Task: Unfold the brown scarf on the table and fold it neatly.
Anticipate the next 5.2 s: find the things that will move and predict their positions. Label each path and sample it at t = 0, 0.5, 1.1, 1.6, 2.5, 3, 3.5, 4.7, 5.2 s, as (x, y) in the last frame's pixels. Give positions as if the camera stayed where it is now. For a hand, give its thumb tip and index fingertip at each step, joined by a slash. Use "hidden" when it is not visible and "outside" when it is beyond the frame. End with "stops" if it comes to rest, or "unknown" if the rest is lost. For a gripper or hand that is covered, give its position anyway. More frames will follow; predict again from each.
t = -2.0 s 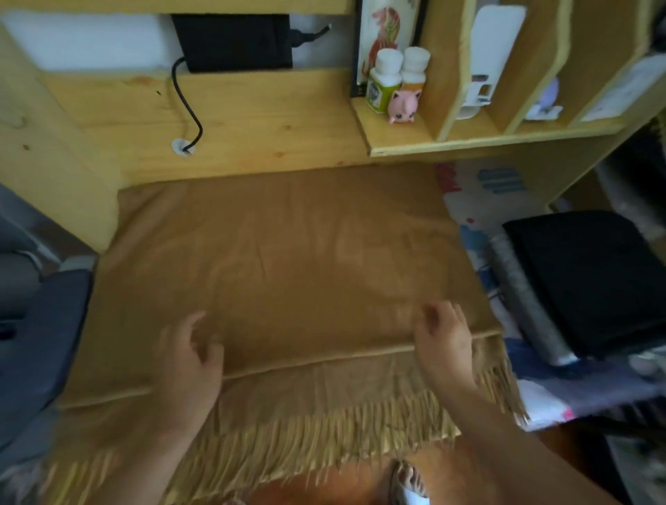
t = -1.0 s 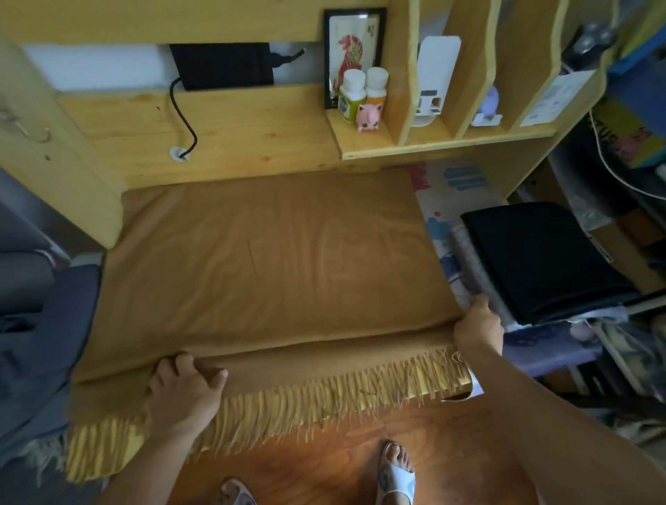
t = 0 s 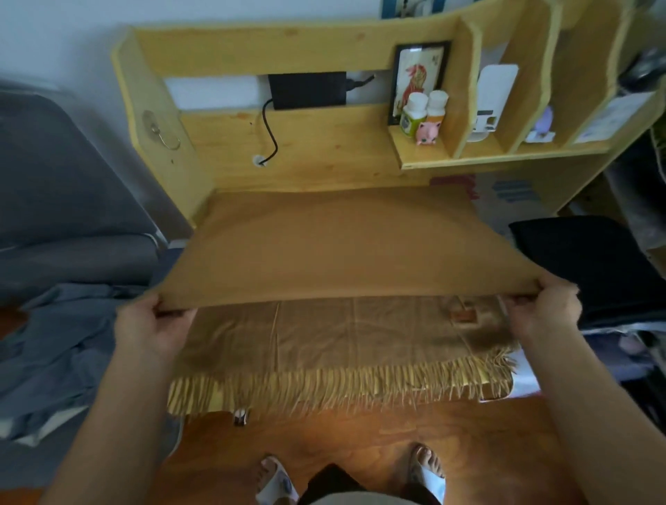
brown fringed scarf: (343, 276) (334, 289) (340, 283) (340, 298) (339, 294) (341, 289) (356, 295) hidden hidden
left hand: (161, 292)/(172, 282) (195, 352)/(197, 342) (139, 243)/(148, 229) (183, 349)/(185, 342) (336, 325)/(340, 319) (340, 310)/(343, 322) (324, 246)/(320, 262) unknown
right hand: (530, 276)/(535, 272) (487, 337)/(488, 330) (556, 228)/(543, 221) (527, 336)/(521, 334) (349, 323)/(341, 323) (332, 329)/(335, 303) (358, 381)/(349, 363) unknown

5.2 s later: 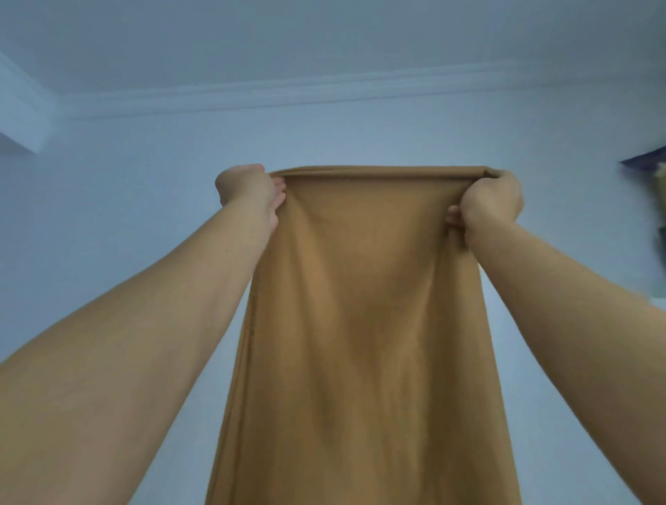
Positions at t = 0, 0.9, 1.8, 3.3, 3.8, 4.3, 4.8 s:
brown fringed scarf: (366, 338) (367, 456) outside outside outside outside outside
left hand: (251, 180)/(266, 170) (268, 306)/(276, 302) outside outside outside unknown
right hand: (493, 192)/(475, 179) (441, 321)/(428, 314) outside outside outside unknown

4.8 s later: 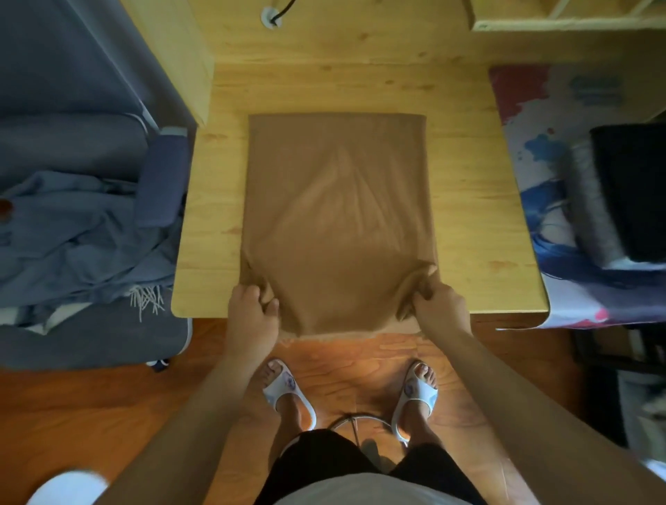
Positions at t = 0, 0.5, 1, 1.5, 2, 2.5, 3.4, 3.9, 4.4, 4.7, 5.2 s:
brown fringed scarf: (339, 221) (346, 227) (342, 195) (343, 200) (342, 208) (340, 213) (353, 164) (348, 212) (346, 219) (343, 216) (340, 180)
left hand: (272, 299)/(265, 309) (265, 301)/(258, 315) (268, 243)/(266, 249) (262, 271)/(261, 268) (257, 275)/(262, 271) (263, 301)/(247, 288) (215, 144)/(217, 126) (268, 288)/(277, 278) (272, 312)/(276, 312) (325, 249)/(313, 223) (337, 234)/(328, 209)
right hand: (421, 294)/(423, 291) (423, 295)/(423, 295) (423, 237)/(420, 246) (432, 274)/(433, 281) (437, 281)/(439, 287) (434, 291)/(440, 300) (476, 144)/(460, 136) (443, 268)/(432, 266) (443, 311)/(455, 292) (381, 246)/(390, 216) (425, 205)/(431, 199)

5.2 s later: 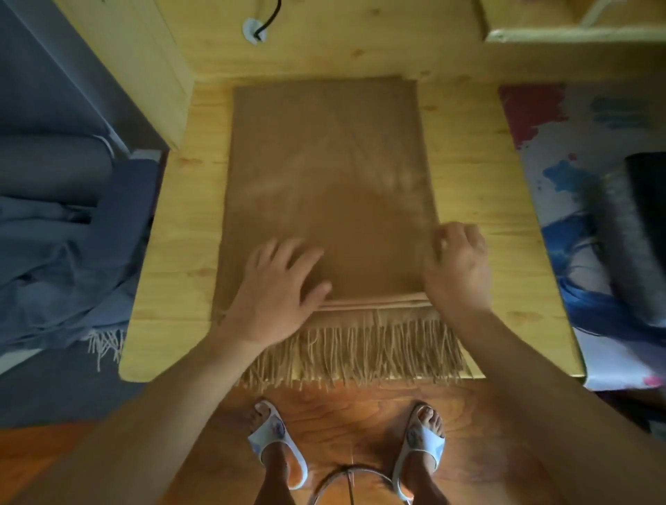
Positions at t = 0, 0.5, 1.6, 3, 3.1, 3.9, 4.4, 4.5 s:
brown fringed scarf: (329, 213) (330, 216) (326, 238) (335, 279) (334, 291) (333, 304) (350, 300) (357, 304)
left hand: (324, 279)/(315, 248) (356, 302)/(356, 269) (333, 283)/(327, 249) (240, 326)/(255, 300) (249, 353)/(264, 326) (273, 373)/(263, 372) (342, 302)/(323, 270) (331, 284)/(321, 262)
right hand: (431, 245)/(438, 236) (441, 248)/(433, 252) (374, 260)/(383, 226) (437, 301)/(430, 283) (428, 332)/(420, 310) (460, 370)/(434, 344) (377, 242)/(382, 204) (372, 229)/(367, 191)

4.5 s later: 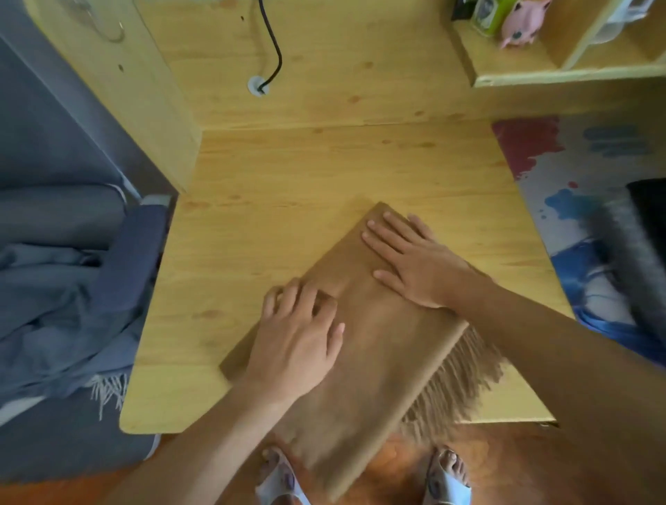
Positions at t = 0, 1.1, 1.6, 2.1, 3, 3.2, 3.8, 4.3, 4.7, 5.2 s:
brown fringed scarf: (364, 344) (374, 313) (364, 320) (379, 382) (363, 355) (369, 349) (356, 350) (352, 362) (404, 337) outside
left hand: (337, 323)/(326, 300) (314, 468)/(352, 403) (318, 427)/(351, 407) (338, 435)/(322, 456) (301, 340)/(298, 298) (296, 342)/(280, 294) (272, 338)/(262, 347) (284, 361)/(280, 374) (377, 292)/(370, 297) unknown
right hand: (376, 265)/(369, 227) (396, 325)/(401, 288) (420, 436)/(384, 380) (478, 414)/(454, 409) (393, 359)/(391, 340) (412, 342)/(407, 308) (371, 324)/(380, 284) (358, 355)/(365, 314) (436, 398)/(445, 337) unknown

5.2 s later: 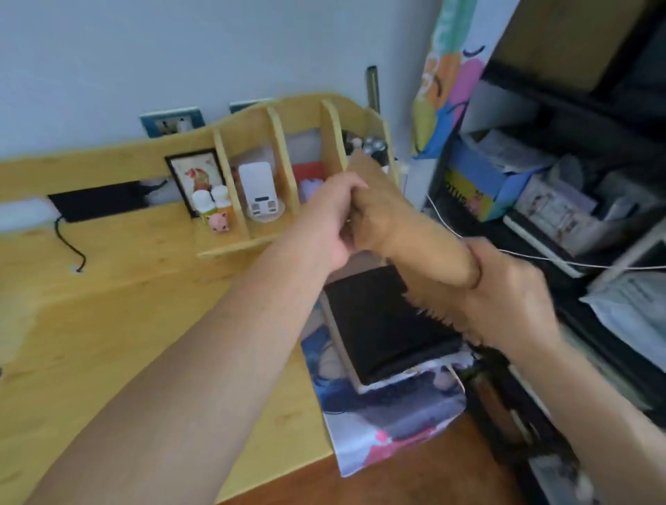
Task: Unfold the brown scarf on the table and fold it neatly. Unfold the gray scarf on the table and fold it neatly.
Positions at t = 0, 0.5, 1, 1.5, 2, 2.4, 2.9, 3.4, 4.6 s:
brown fringed scarf: (416, 245) (379, 310) (381, 313) (395, 306) stops
gray fringed scarf: outside outside outside outside outside outside outside (2, 467) (65, 433)
left hand: (373, 188)/(365, 190) (350, 309)/(352, 308) (379, 309)/(356, 289) (290, 347)/(282, 341) outside outside outside outside outside
right hand: (447, 287)/(455, 254) (431, 338)/(418, 318) (392, 297)/(400, 279) (296, 317)/(300, 309) outside outside outside outside (67, 412)/(98, 360)

